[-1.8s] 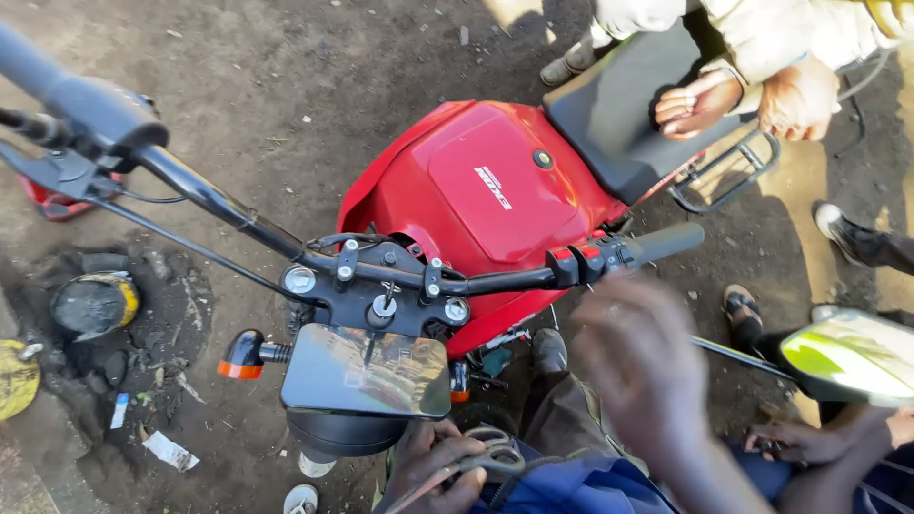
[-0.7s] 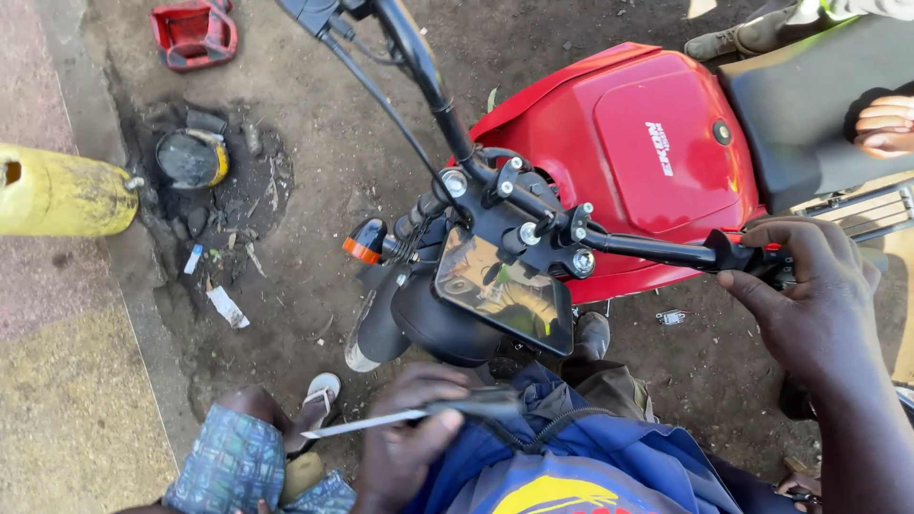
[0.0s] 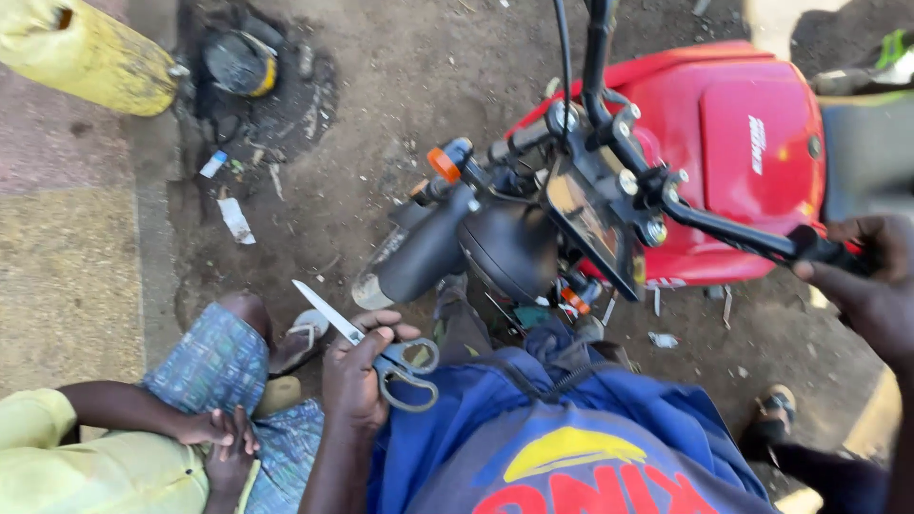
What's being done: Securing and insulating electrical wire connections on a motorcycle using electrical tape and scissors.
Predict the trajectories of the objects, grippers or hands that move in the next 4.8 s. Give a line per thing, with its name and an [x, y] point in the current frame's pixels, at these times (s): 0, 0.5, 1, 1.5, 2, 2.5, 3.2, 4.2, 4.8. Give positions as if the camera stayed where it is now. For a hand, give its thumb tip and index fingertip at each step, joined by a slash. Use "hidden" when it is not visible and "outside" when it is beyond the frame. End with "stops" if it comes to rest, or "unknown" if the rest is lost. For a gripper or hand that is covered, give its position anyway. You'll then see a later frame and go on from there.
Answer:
grey-handled scissors: [371, 350] [379, 370] [391, 343] [415, 310] [432, 285] [429, 295] [425, 302] [434, 292] [439, 286]
left hand: [388, 332]/[395, 320] [400, 352]/[405, 339] [411, 327]/[417, 314] [436, 298]/[443, 289] [455, 278]/[461, 267] [451, 285]/[458, 275] [447, 292]/[453, 282] [456, 284]/[461, 273] [462, 278]/[468, 267]
right hand: [797, 267]/[837, 239] [789, 264]/[834, 239] [789, 270]/[824, 227] [790, 272]/[820, 221] [815, 266]/[871, 263] [809, 278]/[864, 255] [816, 272]/[866, 251] [863, 266]/[875, 231] [835, 276]/[855, 231]

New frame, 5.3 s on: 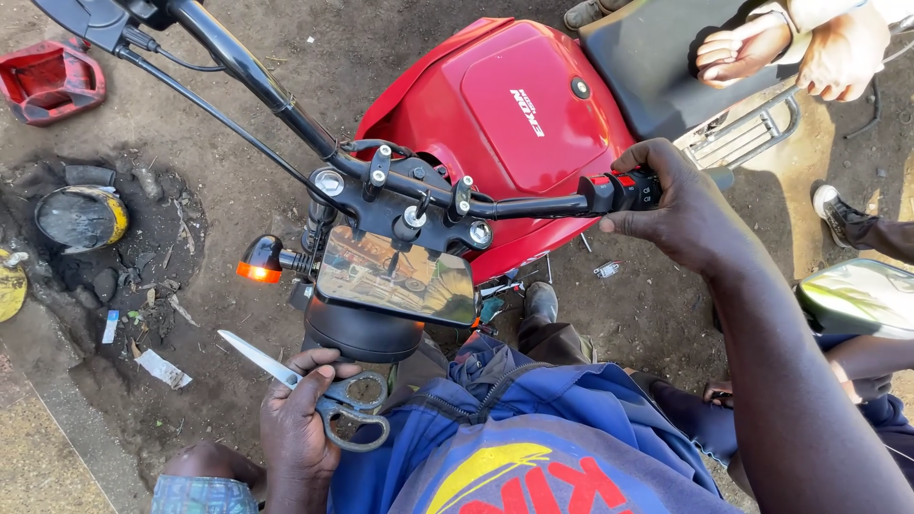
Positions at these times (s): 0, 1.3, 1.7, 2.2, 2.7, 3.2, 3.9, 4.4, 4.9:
grey-handled scissors: [308, 388] [315, 387] [316, 386] [315, 389] [316, 388] [318, 387] [312, 388] [328, 379] [327, 375]
left hand: [327, 368]/[332, 355] [336, 366]/[338, 355] [335, 366]/[337, 356] [335, 369]/[337, 357] [337, 368]/[337, 358] [336, 368]/[338, 358] [334, 368]/[335, 358] [351, 359]/[356, 347] [350, 359]/[355, 343]
right hand: [602, 228]/[623, 176] [626, 211]/[635, 193] [620, 212]/[634, 195] [622, 215]/[636, 195] [627, 216]/[623, 171] [625, 212]/[618, 173] [627, 216]/[614, 177] [629, 210]/[623, 187] [625, 214]/[612, 179]

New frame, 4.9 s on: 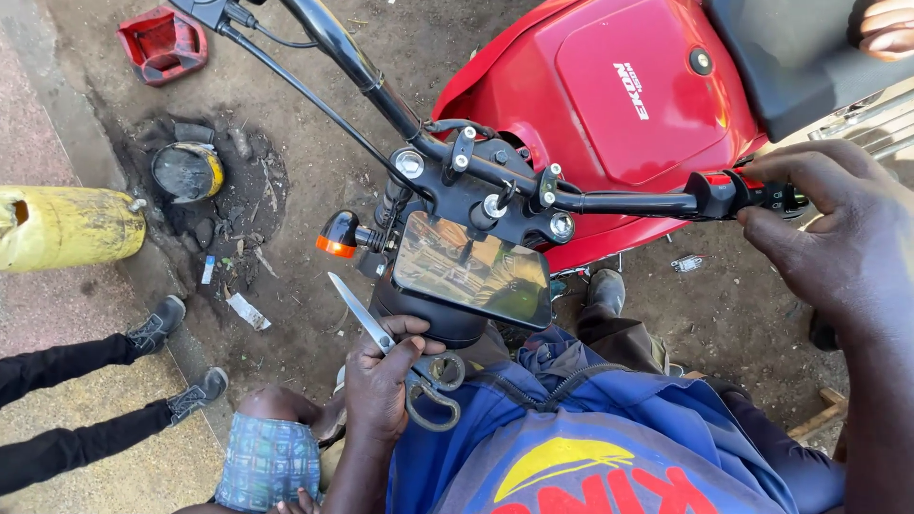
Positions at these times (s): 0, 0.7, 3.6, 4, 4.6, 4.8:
grey-handled scissors: [397, 354] [404, 351] [577, 360] [595, 372] hidden hidden
black electrical tape roll: hidden hidden hidden [523, 337] [514, 365] [513, 369]
motorcycle handlebar with display: [503, 177] [503, 173] [484, 142] hidden hidden hidden
left hand: [420, 342]/[426, 325] [419, 337]/[426, 325] [554, 351]/[553, 337] [530, 354]/[525, 315] [513, 392]/[504, 356] [519, 383]/[507, 362]
right hand: [753, 219]/[742, 175] [757, 216]/[744, 170] [594, 321]/[589, 298] unknown

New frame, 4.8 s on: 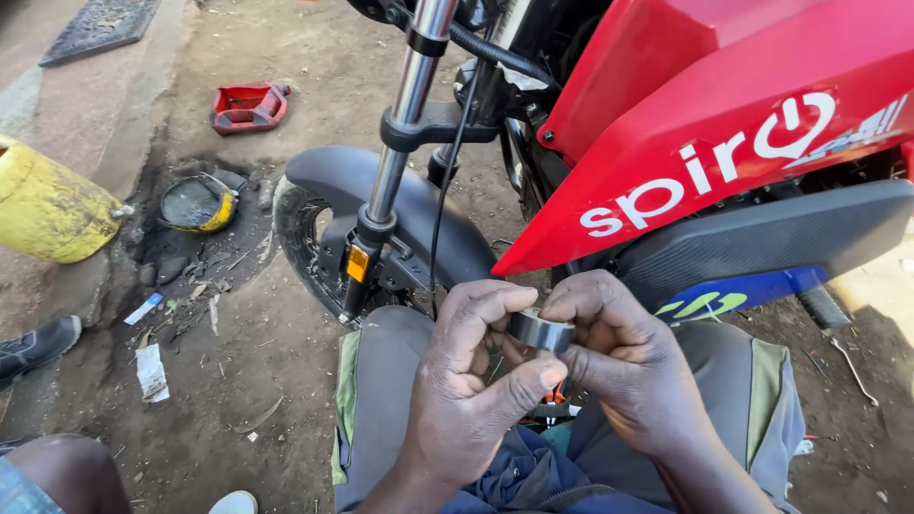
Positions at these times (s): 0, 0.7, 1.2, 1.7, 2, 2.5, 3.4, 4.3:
black electrical tape roll: [541, 330] [557, 323] [568, 331] [569, 345] [566, 343] [556, 341] [576, 300] [611, 159]
left hand: [553, 362]/[533, 297] [547, 349]/[544, 280] [555, 349]/[566, 289] [556, 351]/[574, 297] [571, 360]/[572, 299] [547, 345]/[565, 299] [598, 311]/[618, 283] [598, 169]/[648, 115]
right hand: [547, 349]/[550, 322] [578, 353]/[545, 342] [576, 370]/[554, 357] [573, 386]/[549, 356] [569, 375]/[550, 363] [561, 370]/[534, 349] [568, 325]/[546, 319] [649, 193]/[650, 200]

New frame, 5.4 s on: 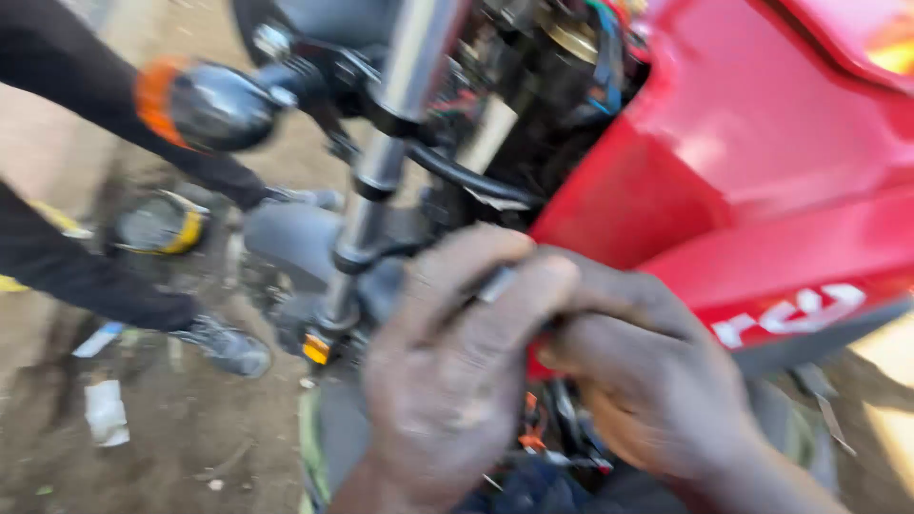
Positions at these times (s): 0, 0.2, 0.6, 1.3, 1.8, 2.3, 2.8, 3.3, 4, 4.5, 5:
black electrical tape roll: [500, 286] [522, 330] [570, 430] [595, 466] [637, 476] [609, 483] [617, 512] outside [682, 477] [703, 39] [741, 12]
bundle of coloured wires: [606, 43] [606, 43] [606, 43] [606, 43] [606, 43] [606, 43] [606, 43] [606, 43] [606, 43] [606, 43] [578, 6]
left hand: [523, 306]/[567, 281] [510, 330]/[556, 302] [560, 414]/[617, 407] [568, 461]/[632, 450] outside/[643, 484] outside/[626, 483] outside outside outside/[662, 465] [549, 92]/[550, 48] [624, 35]/[569, 48]
right hand: [549, 374]/[530, 356] [564, 382]/[498, 351] [623, 487]/[554, 453] outside/[599, 488] [651, 482]/[622, 393] [673, 476]/[668, 475] [669, 503]/[650, 489] [640, 507]/[637, 510] [674, 501]/[633, 378] [669, 96]/outside [764, 21]/outside

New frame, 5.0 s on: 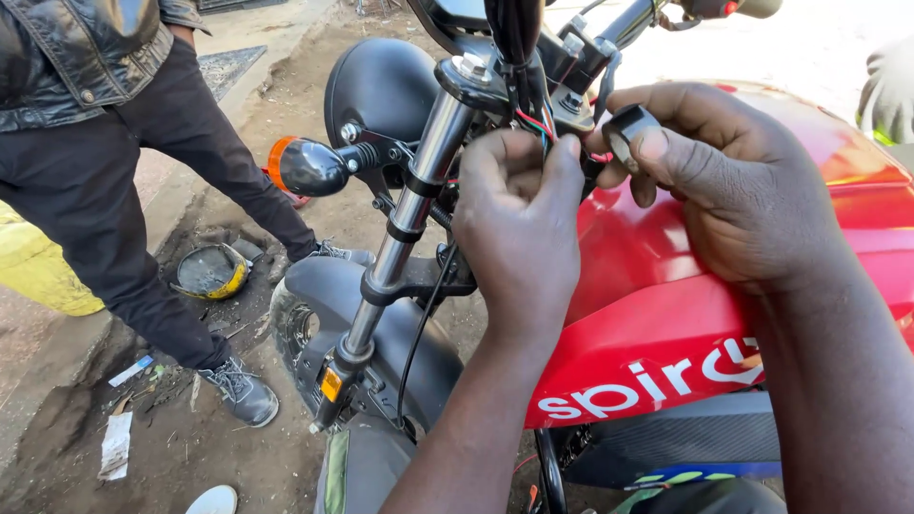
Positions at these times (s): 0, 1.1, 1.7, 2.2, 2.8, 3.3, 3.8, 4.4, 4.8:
black electrical tape roll: [633, 137] [643, 115] [676, 137] [653, 177] [659, 176] [646, 185] [634, 184] [620, 180] [620, 183]
bundle of coloured wires: [537, 126] [536, 132] [541, 135] [549, 140] [554, 143] [551, 143] [543, 142] stops
left hand: [563, 144]/[535, 148] [550, 133]/[569, 111] [552, 184]/[549, 137] [554, 166]/[564, 159] [574, 184]/[569, 164] [542, 166]/[543, 193] [554, 194]/[553, 173] [548, 173]/[547, 159] [541, 177]/[551, 173]
right hand: [638, 143]/[612, 104] [671, 126]/[644, 81] [694, 152]/[649, 107] [576, 186]/[601, 190] [591, 189]/[586, 182] [573, 206]/[579, 188] [564, 194]/[580, 192] [553, 185]/[572, 199] [568, 200]/[582, 199]

